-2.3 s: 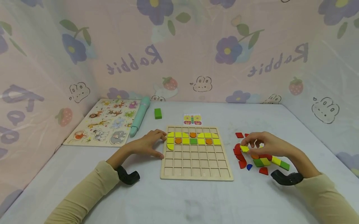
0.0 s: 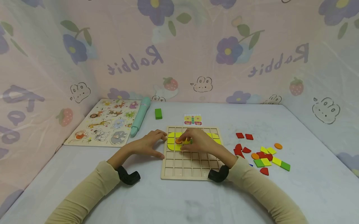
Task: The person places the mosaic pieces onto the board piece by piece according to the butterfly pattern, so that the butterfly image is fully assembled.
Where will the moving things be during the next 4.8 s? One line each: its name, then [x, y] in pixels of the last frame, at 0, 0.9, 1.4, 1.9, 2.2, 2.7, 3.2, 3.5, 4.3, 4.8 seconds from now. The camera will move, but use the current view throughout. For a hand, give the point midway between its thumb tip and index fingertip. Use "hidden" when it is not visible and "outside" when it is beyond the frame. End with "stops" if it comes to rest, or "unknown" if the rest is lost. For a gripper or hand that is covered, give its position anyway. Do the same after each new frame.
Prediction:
yellow square tile: [277, 161] [277, 161] [277, 161] [277, 160] [273, 155] [227, 140] [191, 144] [188, 146] stops
right hand: [182, 146] [271, 152] [275, 160] [278, 162] [274, 158] [228, 143] [192, 146] [188, 148] [212, 142] [281, 162]

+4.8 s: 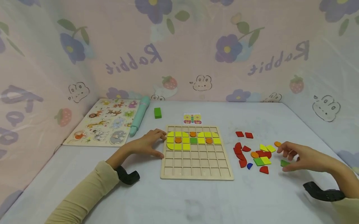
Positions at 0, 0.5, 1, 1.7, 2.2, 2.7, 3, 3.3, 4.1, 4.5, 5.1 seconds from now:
green square tile: [285, 164] [284, 164] [250, 141] [195, 144] stops
yellow square tile: [266, 161] [266, 161] [266, 161] [266, 161] [266, 161] [266, 161] [266, 161] [266, 161] [266, 161] [266, 159] [215, 136]
right hand: [281, 161] [289, 167] [253, 145] [199, 146] [197, 148] [197, 148] [211, 139] [243, 145] [267, 160] [267, 160] [217, 138]

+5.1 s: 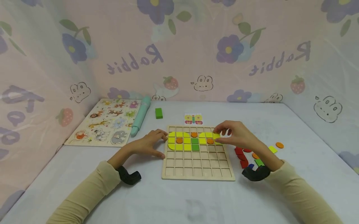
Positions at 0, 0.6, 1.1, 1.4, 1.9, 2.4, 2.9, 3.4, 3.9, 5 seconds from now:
yellow square tile: [216, 136] [204, 146] stops
yellow square tile: [273, 149] [273, 149] [273, 149] [273, 149] [273, 149] [273, 149] [272, 148] [241, 131] [212, 141] [212, 147]
right hand: [219, 138] [204, 148] [206, 149] [207, 148] [247, 141] [274, 149] [274, 148] [242, 132] [212, 142] [214, 146]

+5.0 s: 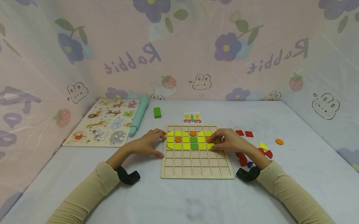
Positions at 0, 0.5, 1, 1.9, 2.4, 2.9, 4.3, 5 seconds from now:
yellow quarter-circle tile: [263, 146] [263, 146] [263, 146] [261, 143] [240, 137] [218, 145] stops
right hand: [213, 145] [256, 142] [266, 146] [263, 145] [242, 140] [219, 148] [220, 147] [238, 135]

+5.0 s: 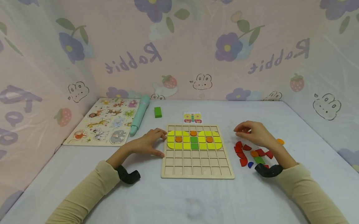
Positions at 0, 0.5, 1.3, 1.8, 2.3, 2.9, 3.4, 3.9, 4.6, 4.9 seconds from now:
red quarter-circle tile: [247, 147] [247, 147] [247, 143] [233, 136] [176, 147] [169, 153] stops
right hand: [239, 135] [247, 148] [250, 145] [235, 139] [178, 150] [169, 156] [171, 154] [172, 152] [248, 129] [250, 132]

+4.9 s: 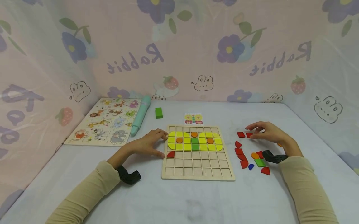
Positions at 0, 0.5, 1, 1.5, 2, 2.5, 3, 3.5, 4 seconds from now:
red square tile: [250, 135] [247, 133] [207, 136] [180, 153] stops
red square tile: [241, 134] [241, 134] [241, 134] [241, 134] [241, 134] [241, 134] [241, 134] [240, 134] [230, 128]
right hand: [251, 134] [249, 134] [208, 138] [180, 155] [179, 155] [186, 146] [230, 128] [243, 135] [231, 131]

